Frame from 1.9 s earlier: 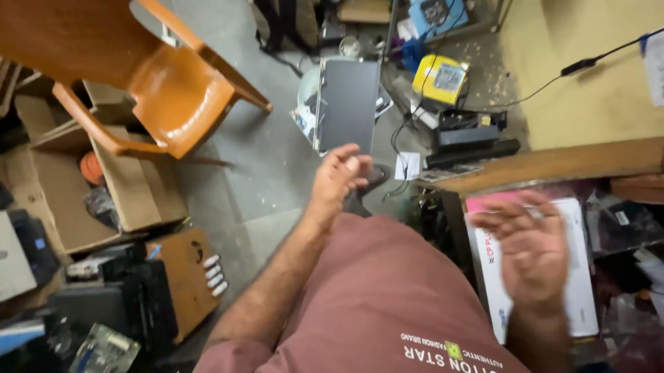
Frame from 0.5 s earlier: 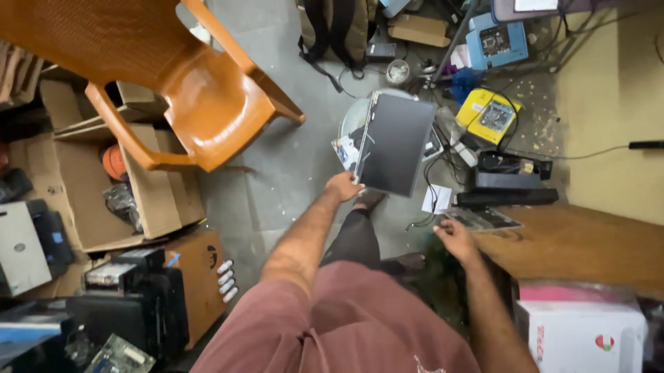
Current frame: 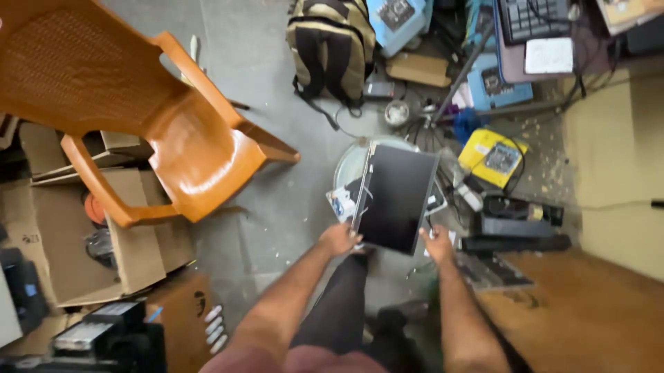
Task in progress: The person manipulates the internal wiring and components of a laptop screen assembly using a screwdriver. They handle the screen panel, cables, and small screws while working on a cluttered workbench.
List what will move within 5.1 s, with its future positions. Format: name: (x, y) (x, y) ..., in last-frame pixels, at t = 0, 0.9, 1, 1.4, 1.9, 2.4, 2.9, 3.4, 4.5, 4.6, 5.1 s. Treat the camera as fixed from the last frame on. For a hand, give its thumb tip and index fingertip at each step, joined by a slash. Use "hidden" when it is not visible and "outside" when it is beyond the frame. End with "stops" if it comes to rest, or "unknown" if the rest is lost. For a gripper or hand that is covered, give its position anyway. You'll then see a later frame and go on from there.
laptop screen panel: (395, 198) (400, 234) (397, 261) (446, 320) outside outside outside outside outside outside outside
left hand: (360, 238)/(351, 232) (309, 303)/(300, 291) (301, 315)/(293, 300) (343, 281)/(335, 257) outside outside outside outside (518, 369)/(525, 358) outside/(531, 369) outside
right hand: (407, 212)/(428, 210) (423, 253)/(423, 249) (422, 285)/(421, 278) (489, 372)/outside outside outside outside outside outside outside outside

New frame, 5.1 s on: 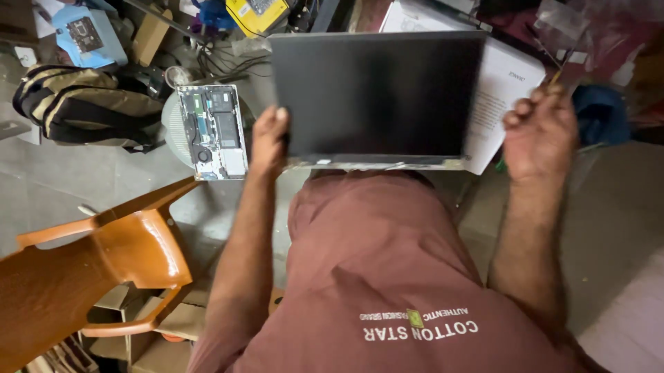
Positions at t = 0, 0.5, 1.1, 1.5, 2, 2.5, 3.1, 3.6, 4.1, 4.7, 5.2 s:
laptop screen panel: (376, 99) (425, 122) (433, 113) (435, 119) (422, 118) (419, 115) (421, 118) (421, 123) (417, 148) stops
left hand: (286, 109)/(288, 115) (343, 111)/(350, 109) (347, 99)/(356, 98) (360, 96)/(369, 96) (351, 86)/(341, 96) (337, 101)/(334, 105) (334, 105)/(335, 109) (333, 102)/(332, 104) (427, 201)/(424, 200) (433, 211)/(428, 213) (429, 205)/(429, 208)
right hand: (554, 98)/(554, 97) (559, 199)/(562, 201) (514, 193)/(517, 191) (504, 189)/(506, 186) (508, 195)/(509, 193) (507, 193)/(506, 189) (502, 192)/(502, 188) (506, 195)/(505, 192) (459, 208)/(460, 207) (441, 214)/(441, 211) (437, 212)/(438, 207)

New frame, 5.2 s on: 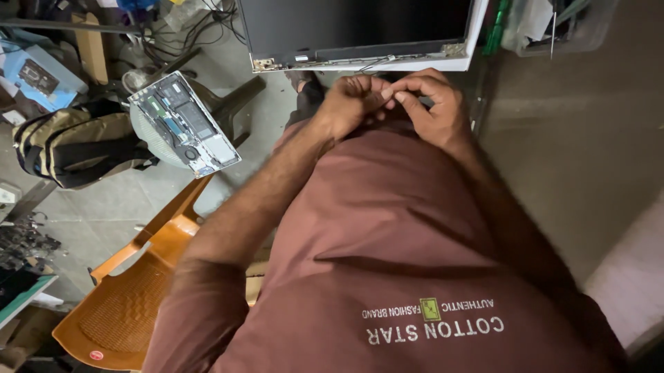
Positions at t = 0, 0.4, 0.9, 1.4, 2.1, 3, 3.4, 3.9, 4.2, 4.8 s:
left hand: (388, 90)/(391, 95) (386, 89)/(390, 93) (388, 85)/(389, 94) (386, 80)/(386, 75) (355, 52)/(355, 43) (350, 99)/(351, 82) stops
right hand: (399, 94)/(396, 87) (400, 90)/(398, 82) (398, 89)/(398, 81) (407, 79)/(402, 76) (435, 53)/(435, 50) (385, 40)/(380, 44) (479, 36)/(476, 32) (454, 41)/(449, 40) (452, 41)/(446, 34) (456, 35)/(458, 32)

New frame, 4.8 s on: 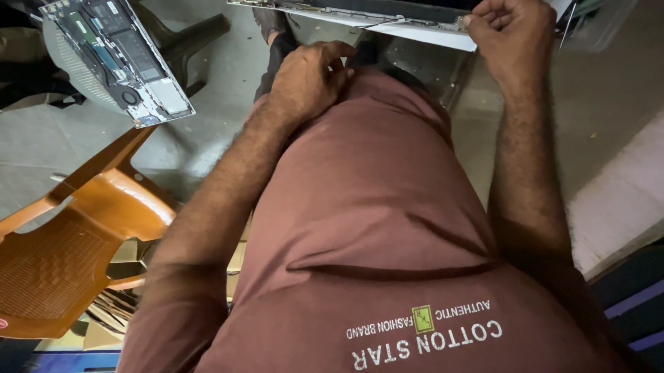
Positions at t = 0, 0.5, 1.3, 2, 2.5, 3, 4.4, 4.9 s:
left hand: (349, 71)/(350, 52) (349, 71)/(349, 52) (348, 69)/(348, 50) (348, 69)/(347, 51) (347, 71)/(348, 53) (348, 71)/(345, 54) (370, 79)/(370, 59) (388, 72)/(393, 70)
right hand: (473, 21)/(476, 18) (470, 27)/(473, 19) (475, 31)/(473, 24) (471, 30)/(475, 22) (469, 37)/(464, 30) (469, 38)/(471, 33) (454, 51)/(460, 45) (397, 75)/(406, 65)

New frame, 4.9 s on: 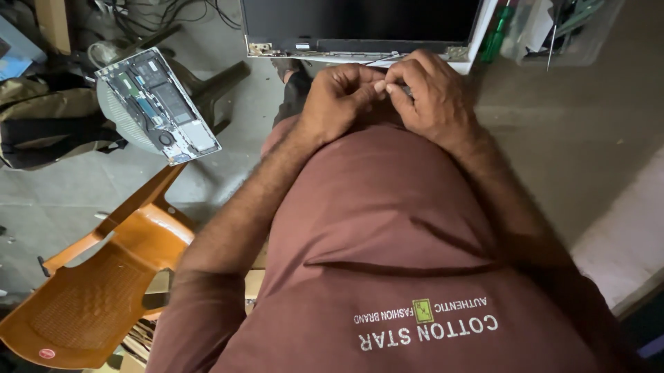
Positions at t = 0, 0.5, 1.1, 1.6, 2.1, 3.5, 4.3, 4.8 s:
laptop screen panel: (359, 20) (359, 20) (359, 20) (359, 20) (359, 20) (371, 5) outside (358, 15)
left hand: (380, 84)/(385, 82) (376, 88)/(375, 91) (352, 83)/(353, 85) (357, 91)/(352, 89) (357, 91)/(353, 88) outside (247, 1)/(248, 3) (239, 13)/(241, 17)
right hand: (388, 86)/(395, 77) (384, 87)/(388, 80) (471, 70)/(469, 64) (473, 59)/(464, 58) (479, 61)/(469, 57) (488, 35)/(486, 14) (482, 24)/outside (496, 24)/outside

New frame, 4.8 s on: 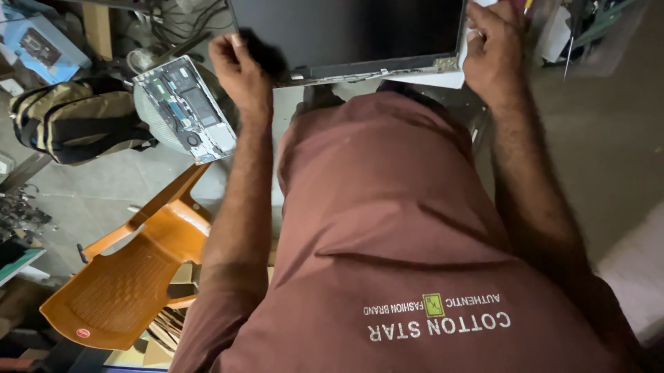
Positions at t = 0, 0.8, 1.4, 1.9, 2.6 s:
laptop screen panel: (351, 29) (353, 53) (347, 45) (343, 45) (348, 48)
left hand: (235, 37)/(237, 39) (242, 45)/(237, 40) (235, 40)/(235, 44) (230, 44)/(231, 49) (229, 124)/(228, 129)
right hand: (477, 38)/(469, 12) (448, 67)/(459, 61) (442, 64)/(455, 55) (454, 61)/(460, 48) (473, 127)/(477, 123)

